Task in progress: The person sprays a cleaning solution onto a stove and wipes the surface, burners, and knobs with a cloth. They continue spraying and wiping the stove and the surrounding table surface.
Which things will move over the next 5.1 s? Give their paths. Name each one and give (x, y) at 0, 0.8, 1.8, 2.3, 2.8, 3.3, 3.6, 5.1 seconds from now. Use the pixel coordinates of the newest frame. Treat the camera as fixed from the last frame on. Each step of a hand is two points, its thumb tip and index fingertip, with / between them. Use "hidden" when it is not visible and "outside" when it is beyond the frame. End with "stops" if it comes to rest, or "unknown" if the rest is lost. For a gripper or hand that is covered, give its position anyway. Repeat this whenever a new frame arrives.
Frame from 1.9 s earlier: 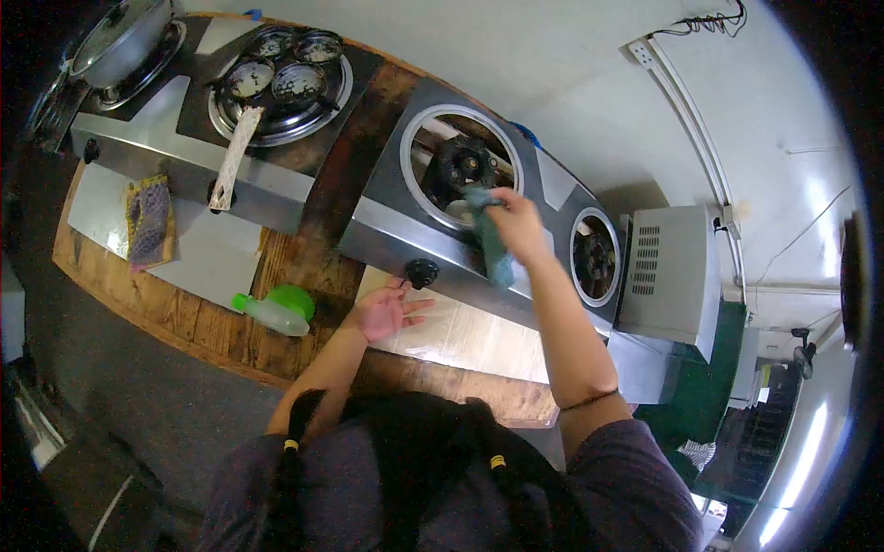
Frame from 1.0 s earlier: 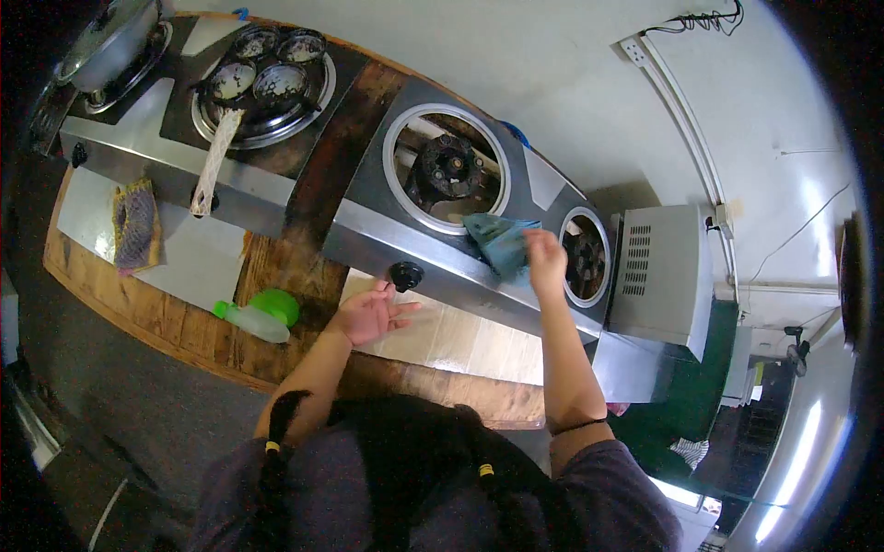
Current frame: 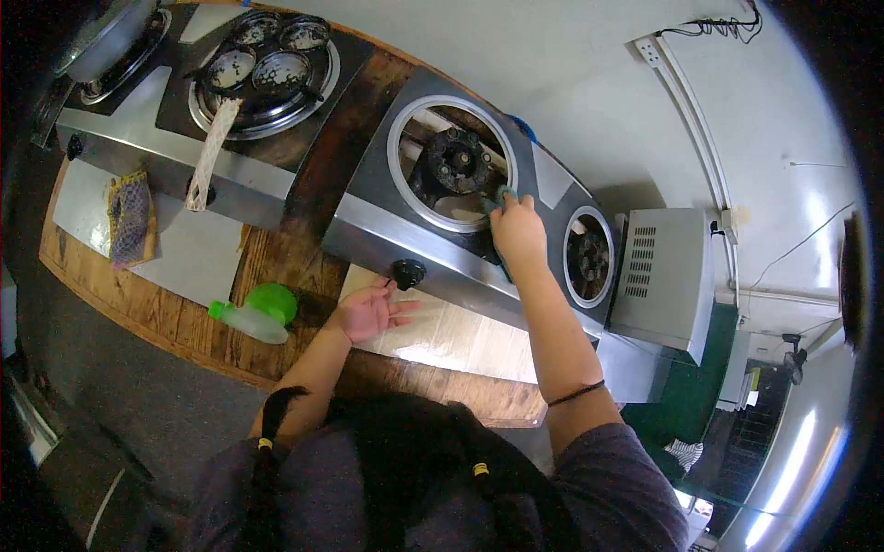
blue-green cleaning cloth: (497, 218) (507, 161) (444, 241) (413, 142) (508, 129) (473, 113) (418, 95) (542, 271)
left hand: (383, 291)/(399, 271) (378, 296)/(395, 267) (380, 272)/(407, 275) (379, 273)/(406, 273) (381, 272)/(406, 275) (379, 276)/(405, 276) (381, 274)/(408, 274) (375, 292)/(401, 285)
right hand: (500, 210)/(509, 202) (495, 117)/(486, 113) (445, 208)/(432, 205) (432, 127)/(435, 124) (520, 127)/(532, 113) (490, 117)/(488, 108) (441, 105)/(435, 100) (538, 294)/(530, 293)

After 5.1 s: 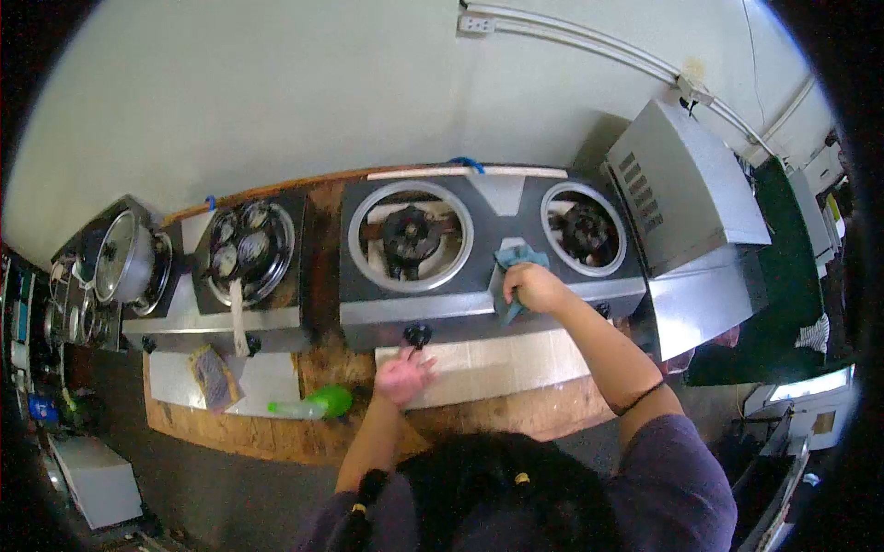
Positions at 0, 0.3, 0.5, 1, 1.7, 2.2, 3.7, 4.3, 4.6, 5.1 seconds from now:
blue-green cleaning cloth: (511, 273) (587, 190) (585, 151) (546, 175) (522, 172) (465, 171) (466, 180) (457, 178) (405, 181) (342, 119)
left hand: (395, 360)/(411, 346) (393, 355)/(406, 349) (391, 362)/(407, 357) (386, 369)/(404, 366) (387, 376)/(403, 371) (382, 383)/(396, 383) (387, 388)/(396, 394) (392, 371)/(408, 368) (403, 392)/(419, 401) (406, 378)/(418, 387)
right hand: (521, 294)/(512, 297) (607, 165)/(592, 155) (595, 135)/(583, 126) (561, 187)/(552, 175) (550, 178)/(538, 168) (488, 183)/(483, 176) (486, 171)/(478, 175) (466, 177)/(464, 176) (407, 182)/(410, 177) (356, 123)/(372, 117)

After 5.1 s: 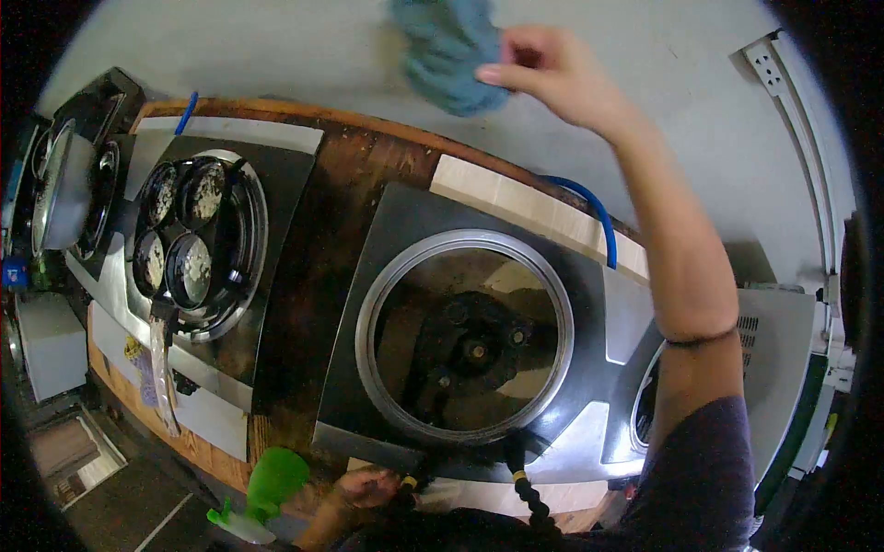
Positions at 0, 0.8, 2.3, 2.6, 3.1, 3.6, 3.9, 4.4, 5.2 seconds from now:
blue-green cleaning cloth: (447, 50) (380, 150) (350, 161) (345, 90) (406, 109) (575, 330) outside outside outside
left hand: (382, 467)/(392, 483) (393, 475)/(408, 484) (396, 484)/(414, 483) (398, 489)/(416, 489) (395, 482)/(413, 478) (380, 477)/(400, 481) (394, 474)/(414, 471) (383, 463)/(419, 454) (387, 457)/(421, 448)
right hand: (480, 77)/(521, 81) (385, 141)/(370, 130) (340, 146)/(319, 138) (331, 65)/(322, 58) (419, 117)/(404, 105) (707, 362)/(753, 251) outside outside outside

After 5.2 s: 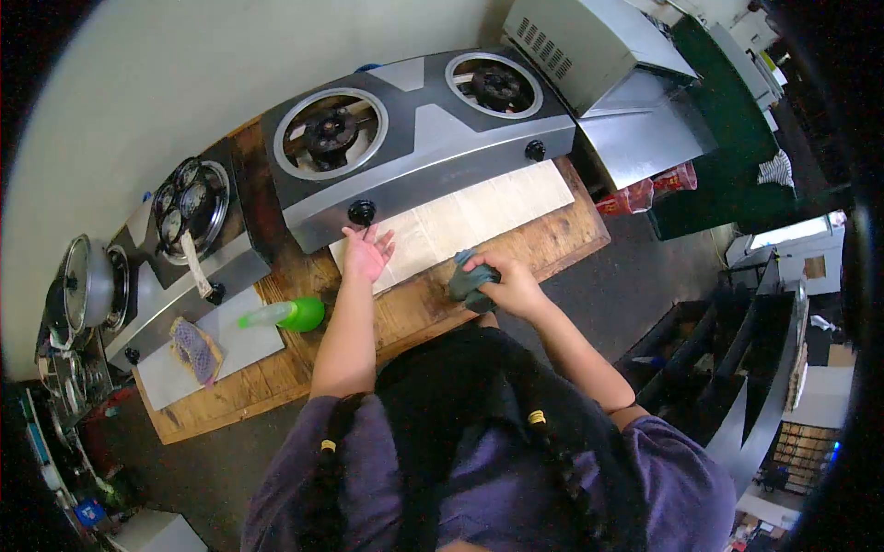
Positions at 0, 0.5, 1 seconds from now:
blue-green cleaning cloth: (471, 282) (491, 283) (512, 279)
right hand: (484, 283)/(471, 266) (504, 284)/(495, 270) (525, 286)/(518, 272)

